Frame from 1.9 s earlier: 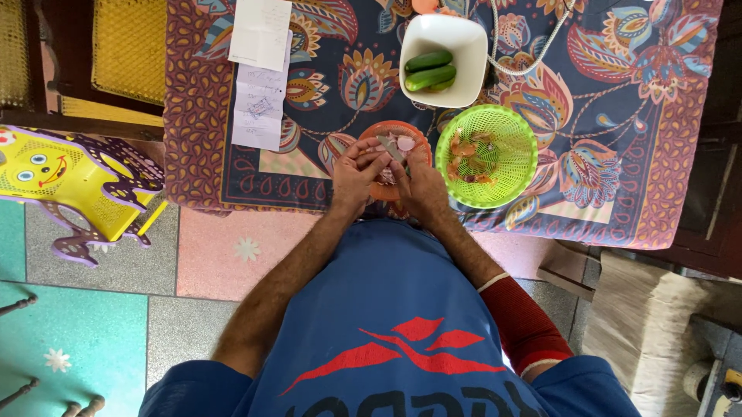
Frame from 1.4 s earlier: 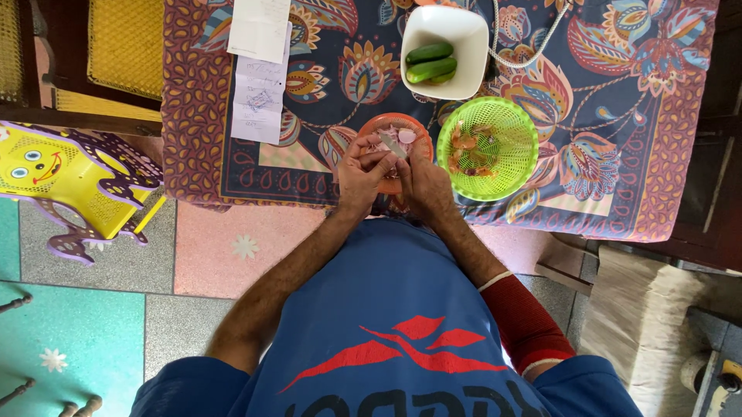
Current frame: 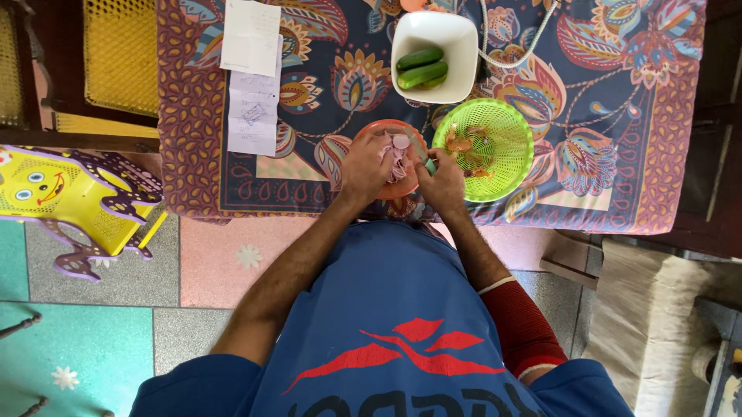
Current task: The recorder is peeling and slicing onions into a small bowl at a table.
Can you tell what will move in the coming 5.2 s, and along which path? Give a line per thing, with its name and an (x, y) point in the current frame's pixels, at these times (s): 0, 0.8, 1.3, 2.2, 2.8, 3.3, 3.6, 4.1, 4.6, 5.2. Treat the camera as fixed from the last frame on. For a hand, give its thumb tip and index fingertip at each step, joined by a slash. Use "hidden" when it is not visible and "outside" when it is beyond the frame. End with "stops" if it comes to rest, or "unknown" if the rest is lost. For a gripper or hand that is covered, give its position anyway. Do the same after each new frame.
small knife with green handle: (424, 159) (434, 151) (424, 145) (403, 131) (399, 133) (426, 125) (462, 138) (501, 137) (512, 134) (514, 128)
peeled red onion half: (401, 141) (408, 148) (400, 143) (386, 136) (390, 136) (396, 133) (410, 136) (444, 134) (476, 129) (482, 130)
left hand: (390, 151)/(388, 135) (406, 157)/(407, 146) (398, 158)/(396, 139) (389, 151)/(384, 130) (391, 145)/(387, 127) (393, 145)/(390, 127) (404, 147)/(403, 129) (432, 144)/(432, 126) (459, 135)/(460, 122) (465, 140)/(461, 126)
right hand: (416, 161)/(426, 157) (426, 160)/(426, 156) (407, 153)/(404, 137) (401, 142)/(408, 144) (405, 140)/(393, 141) (430, 138)/(425, 153) (452, 147)/(456, 155) (486, 152)/(484, 153) (503, 146)/(507, 148) (496, 141)/(511, 143)

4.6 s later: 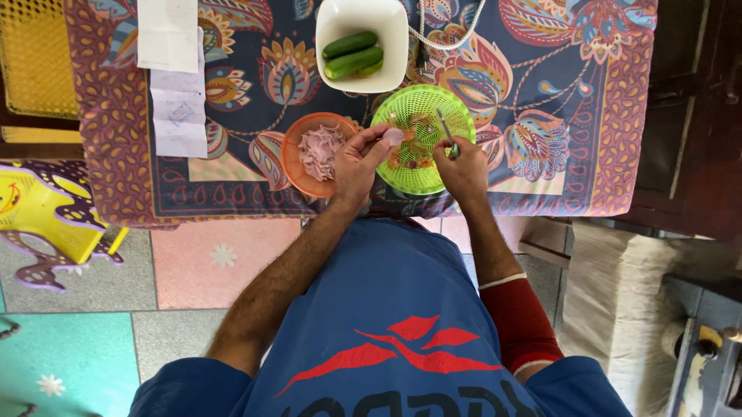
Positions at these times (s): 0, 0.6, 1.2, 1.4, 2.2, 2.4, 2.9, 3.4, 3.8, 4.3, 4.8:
small knife with green handle: (448, 132) (444, 128) (424, 128) (424, 128) (419, 134) (419, 137) (434, 122) (429, 124) (429, 124) (428, 122) (433, 119)
peeled red onion half: (393, 137) (401, 135) (409, 133) (410, 133) (417, 135) (421, 135) (415, 131) (418, 129) (420, 130) (420, 132) (414, 130)
left hand: (386, 140)/(388, 126) (395, 144)/(392, 128) (404, 146)/(399, 128) (406, 147)/(401, 128) (415, 147)/(410, 126) (416, 146)/(413, 125) (409, 139)/(407, 124) (413, 141)/(408, 124) (418, 142)/(412, 125) (420, 145)/(412, 129) (410, 139)/(405, 127)
right hand: (439, 145)/(445, 146) (425, 143)/(444, 143) (417, 145)/(433, 144) (420, 142)/(434, 144) (427, 144)/(434, 156) (426, 146)/(434, 155) (440, 137)/(438, 144) (426, 139)/(440, 141) (428, 138)/(441, 140) (431, 135)/(440, 146) (441, 131)/(436, 153)

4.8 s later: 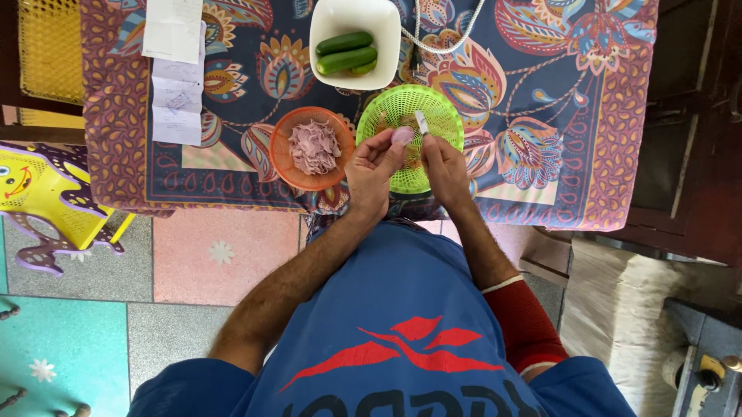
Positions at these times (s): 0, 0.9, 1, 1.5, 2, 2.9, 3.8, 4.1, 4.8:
small knife with green handle: (422, 125) (432, 129) (432, 128) (431, 134) (425, 133) (362, 155) (309, 164) (285, 168) (287, 167)
peeled red onion half: (402, 136) (394, 141) (394, 141) (391, 146) (387, 150) (331, 163) (308, 179) (297, 181) (299, 182)
left hand: (397, 144)/(394, 132) (386, 147)/(385, 132) (386, 146)/(385, 131) (384, 149)/(385, 133) (381, 154)/(383, 137) (327, 164)/(326, 150) (301, 183)/(305, 165) (290, 185)/(296, 169) (291, 181)/(298, 167)
right hand: (429, 138)/(424, 160) (428, 143)/(434, 134) (423, 145)/(432, 138) (421, 136)/(443, 154) (417, 145)/(422, 140) (348, 154)/(341, 156) (309, 193)/(318, 152) (290, 200)/(310, 174) (288, 196)/(307, 171)

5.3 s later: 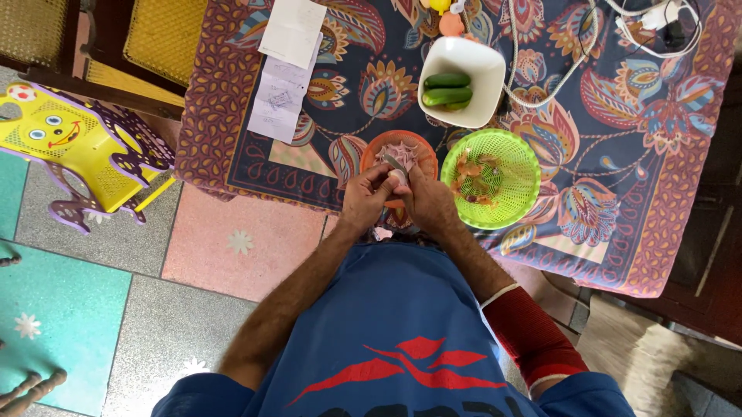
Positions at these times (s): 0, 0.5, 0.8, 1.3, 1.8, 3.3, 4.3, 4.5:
small knife with green handle: (395, 166) (396, 171) (394, 168) (394, 171) (393, 162) (390, 139) stops
peeled red onion half: (398, 180) (394, 177) (393, 177) (390, 174) (391, 175) (391, 154) stops
left hand: (394, 178)/(398, 169) (393, 174)/(398, 168) (391, 174)/(397, 170) (387, 171)/(389, 159) (384, 172)/(388, 159) (389, 151)/(395, 138) stops
right hand: (395, 187)/(410, 172) (397, 183)/(406, 183) (397, 184)/(404, 183) (399, 179)/(393, 185) (392, 185)/(401, 166) (392, 164)/(400, 141) (392, 163)/(405, 146) (392, 166)/(403, 154)

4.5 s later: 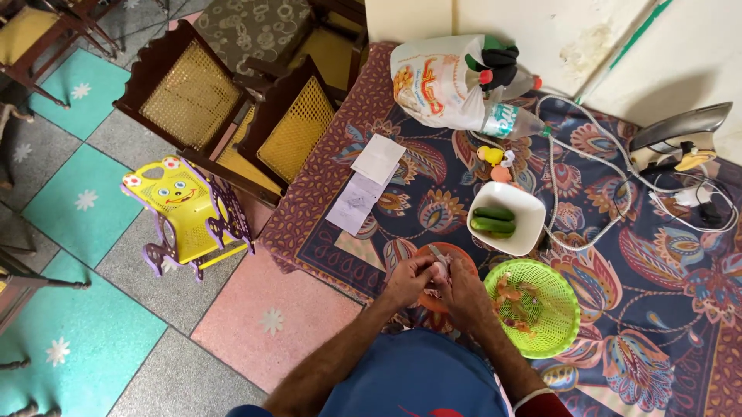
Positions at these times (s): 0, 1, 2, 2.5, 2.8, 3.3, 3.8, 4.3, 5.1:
right hand: (438, 275)/(448, 270) (439, 271)/(444, 259) (439, 271)/(450, 255) (441, 268)/(449, 255) (443, 274)/(449, 274) (442, 271)/(453, 266) (441, 274)/(454, 264) (442, 277)/(450, 269) (444, 283)/(450, 282)

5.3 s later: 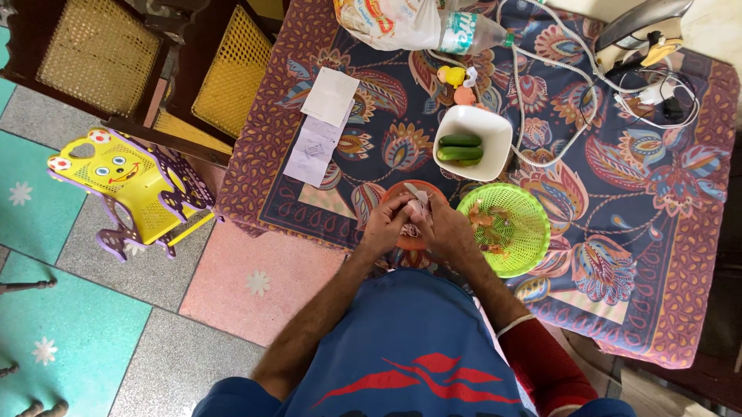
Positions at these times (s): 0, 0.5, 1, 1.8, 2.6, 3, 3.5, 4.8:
small knife with green handle: (417, 195) (414, 198) (415, 197) (412, 198) (412, 204) (413, 209) hidden (413, 205)
right hand: (414, 213)/(429, 196) (417, 213)/(416, 205) (412, 217)/(423, 198) (412, 218)/(425, 192) (416, 217)/(419, 213) (416, 217)/(416, 220) (415, 217)/(415, 225) (412, 222)/(427, 208)

